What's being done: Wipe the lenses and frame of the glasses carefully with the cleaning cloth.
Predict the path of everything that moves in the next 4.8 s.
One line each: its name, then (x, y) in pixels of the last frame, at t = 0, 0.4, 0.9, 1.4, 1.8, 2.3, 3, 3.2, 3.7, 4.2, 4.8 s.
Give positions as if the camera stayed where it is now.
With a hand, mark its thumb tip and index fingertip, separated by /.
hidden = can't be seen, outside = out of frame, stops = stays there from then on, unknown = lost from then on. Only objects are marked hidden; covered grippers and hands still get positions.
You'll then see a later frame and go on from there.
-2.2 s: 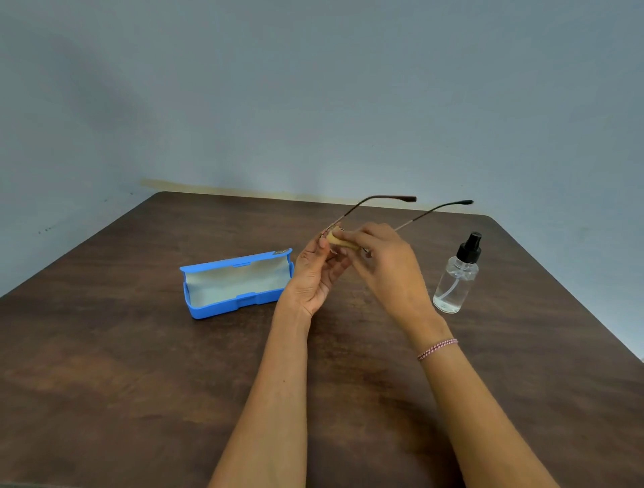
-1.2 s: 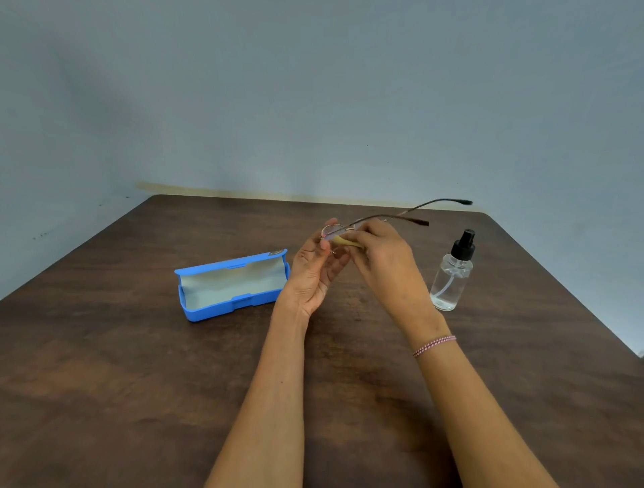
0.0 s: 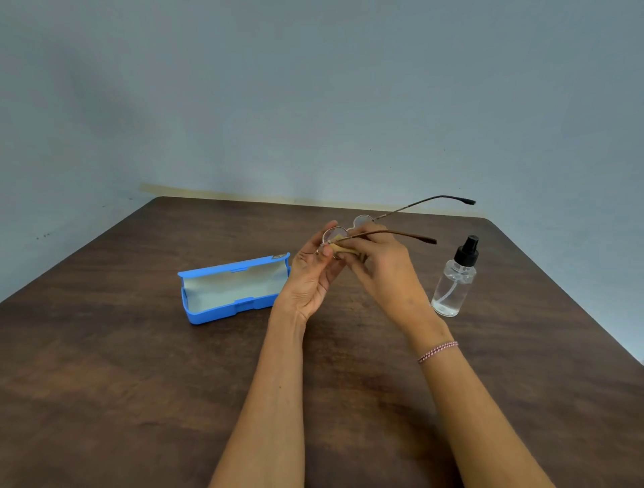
round wire-frame glasses: (349, 229) (347, 230) (348, 231) (359, 232) (361, 233) (355, 232) (354, 236) (350, 230) (359, 238) (354, 242) (335, 227)
yellow cleaning cloth: (344, 249) (343, 248) (343, 249) (353, 237) (360, 238) (354, 242) (340, 243) (346, 250) (376, 229) (363, 232) (354, 234)
left hand: (339, 247)/(344, 224) (340, 249)/(344, 225) (339, 251)/(343, 227) (351, 255)/(355, 230) (355, 258)/(356, 232) (352, 255)/(350, 228) (347, 254)/(351, 230) (340, 248)/(344, 225) (341, 249)/(351, 228) (342, 250)/(351, 227) (306, 228)/(323, 217)
right hand: (345, 253)/(337, 242) (341, 254)/(332, 241) (338, 253)/(330, 240) (362, 248)/(356, 231) (367, 248)/(363, 240) (361, 259)/(353, 245) (348, 249)/(336, 230) (343, 253)/(337, 241) (379, 236)/(376, 219) (374, 248)/(362, 228) (359, 254)/(358, 227)

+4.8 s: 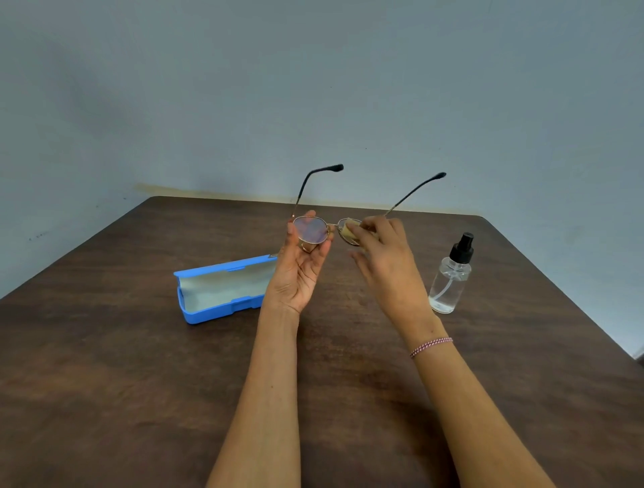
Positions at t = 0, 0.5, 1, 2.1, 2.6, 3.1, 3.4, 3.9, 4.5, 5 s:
round wire-frame glasses: (331, 225) (343, 220) (328, 227) (344, 240) (328, 235) (333, 242) stops
yellow cleaning cloth: (350, 231) (362, 227) (347, 234) (368, 229) (347, 232) (350, 238) stops
left hand: (302, 226)/(319, 216) (315, 224)/(332, 216) (333, 230)/(347, 224) (351, 246)/(369, 251) (338, 242)/(352, 231) (342, 249)/(353, 241) (342, 248)/(349, 238) (341, 248)/(350, 241) (341, 248)/(350, 234) (345, 248)/(355, 236)
right hand: (355, 252)/(354, 225) (375, 239)/(368, 219) (358, 248)/(351, 225) (374, 228)/(372, 210) (346, 241)/(346, 229) (358, 244)/(347, 225) (355, 248)/(347, 230) (357, 246)/(353, 235) (355, 243)/(350, 228) (351, 244)/(347, 230)

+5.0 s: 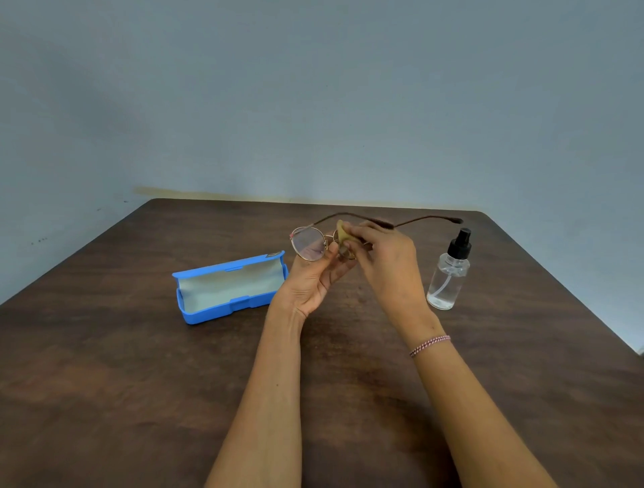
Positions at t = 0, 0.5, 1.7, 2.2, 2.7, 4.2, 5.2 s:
round wire-frame glasses: (329, 237) (317, 233) (328, 237) (327, 236) (324, 235) (334, 218) (357, 215)
yellow cleaning cloth: (344, 236) (331, 237) (352, 243) (350, 238) (349, 237) (359, 222) (394, 215)
left hand: (342, 245)/(352, 234) (333, 240)/(341, 223) (338, 244)/(347, 225) (335, 243)/(344, 225) (334, 242)/(342, 225) (334, 228)/(348, 230) (363, 230)/(361, 220)
right hand: (348, 242)/(344, 228) (343, 246)/(332, 228) (353, 243)/(353, 234) (353, 241)/(349, 230) (356, 246)/(352, 236) (370, 234)/(361, 219) (395, 201)/(386, 190)

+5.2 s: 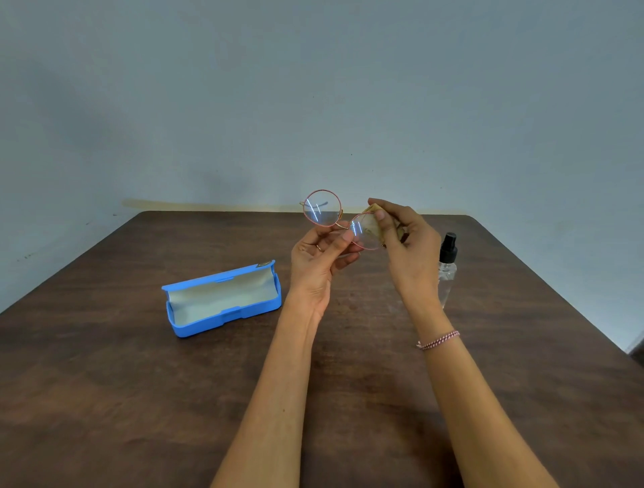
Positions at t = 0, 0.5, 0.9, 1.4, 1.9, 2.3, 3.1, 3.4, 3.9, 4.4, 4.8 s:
round wire-frame glasses: (344, 222) (336, 223) (335, 222) (333, 224) (333, 230) (328, 227) (332, 241) (329, 231) (319, 228) (312, 227) (317, 230)
yellow cleaning cloth: (380, 221) (383, 224) (377, 226) (373, 228) (371, 230) (377, 223) (359, 221) (356, 219) (352, 228) (344, 228) (342, 230)
left hand: (351, 237)/(348, 227) (342, 234)/(339, 226) (348, 235)/(341, 223) (353, 236)/(350, 210) (359, 244)/(359, 225) (350, 234)/(355, 214) (358, 248)/(354, 216) (353, 240)/(355, 215) (341, 241)/(352, 215) (331, 239)/(344, 208) (336, 247)/(349, 218)
right hand: (380, 208)/(372, 197) (386, 209)/(382, 199) (375, 217)/(374, 207) (370, 220)/(369, 210) (367, 224)/(365, 216) (367, 218)/(370, 202) (364, 230)/(360, 206) (362, 230)/(358, 201) (351, 233)/(348, 208) (354, 242)/(346, 225) (357, 245)/(346, 221)

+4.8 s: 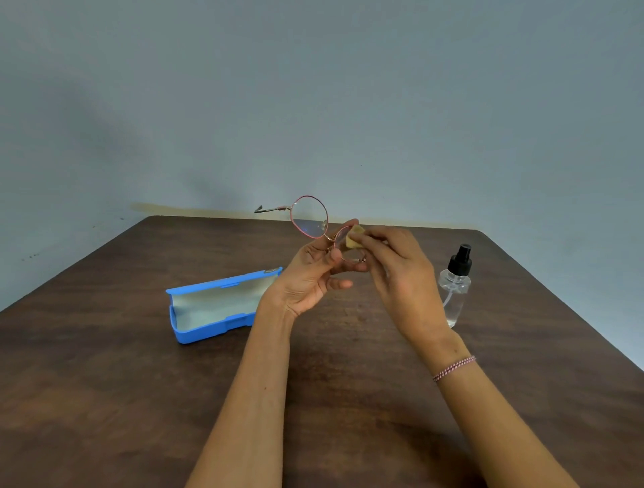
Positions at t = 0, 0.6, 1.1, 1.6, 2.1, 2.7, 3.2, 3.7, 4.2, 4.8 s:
round wire-frame glasses: (329, 235) (333, 238) (329, 237) (332, 237) (339, 239) (348, 240) (323, 236) (323, 242) (330, 245) (322, 239)
yellow cleaning cloth: (354, 237) (347, 240) (357, 236) (356, 242) (393, 245) (368, 240) (349, 250) (349, 251) (363, 235) (352, 248)
left hand: (349, 253)/(362, 225) (352, 257)/(364, 239) (349, 251)/(364, 222) (349, 253)/(364, 228) (355, 255)/(365, 233) (369, 262)/(371, 239) (345, 249)/(351, 220) (347, 254)/(350, 218) (355, 261)/(359, 220) (345, 254)/(352, 217)
right hand: (369, 253)/(358, 228) (362, 256)/(350, 232) (373, 250)/(360, 228) (360, 248)/(354, 233) (399, 236)/(395, 239) (366, 250)/(370, 233) (357, 259)/(343, 239) (360, 257)/(345, 239) (376, 243)/(365, 223) (364, 255)/(350, 236)

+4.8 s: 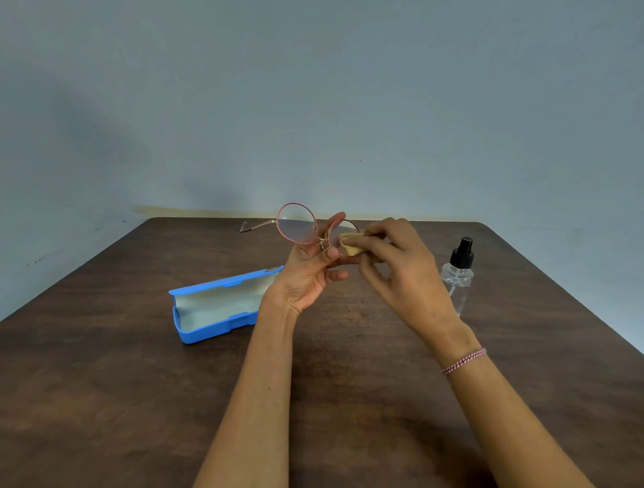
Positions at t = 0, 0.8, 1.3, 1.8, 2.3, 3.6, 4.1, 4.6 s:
round wire-frame glasses: (322, 236) (311, 234) (320, 237) (333, 243) (334, 243) (331, 240) (332, 241) (331, 233)
yellow cleaning cloth: (352, 244) (353, 247) (360, 237) (350, 238) (354, 246) (374, 248) (374, 245) (368, 241)
left hand: (345, 251)/(351, 213) (337, 243)/(338, 210) (345, 250)/(348, 213) (358, 260)/(362, 223) (359, 260)/(365, 224) (356, 257)/(360, 220) (358, 256)/(362, 220) (354, 250)/(357, 225)
right hand: (365, 251)/(350, 232) (365, 252)/(349, 239) (373, 245)/(359, 226) (363, 245)/(351, 223) (358, 251)/(350, 231) (369, 250)/(364, 232) (370, 245)/(366, 227) (357, 254)/(363, 222)

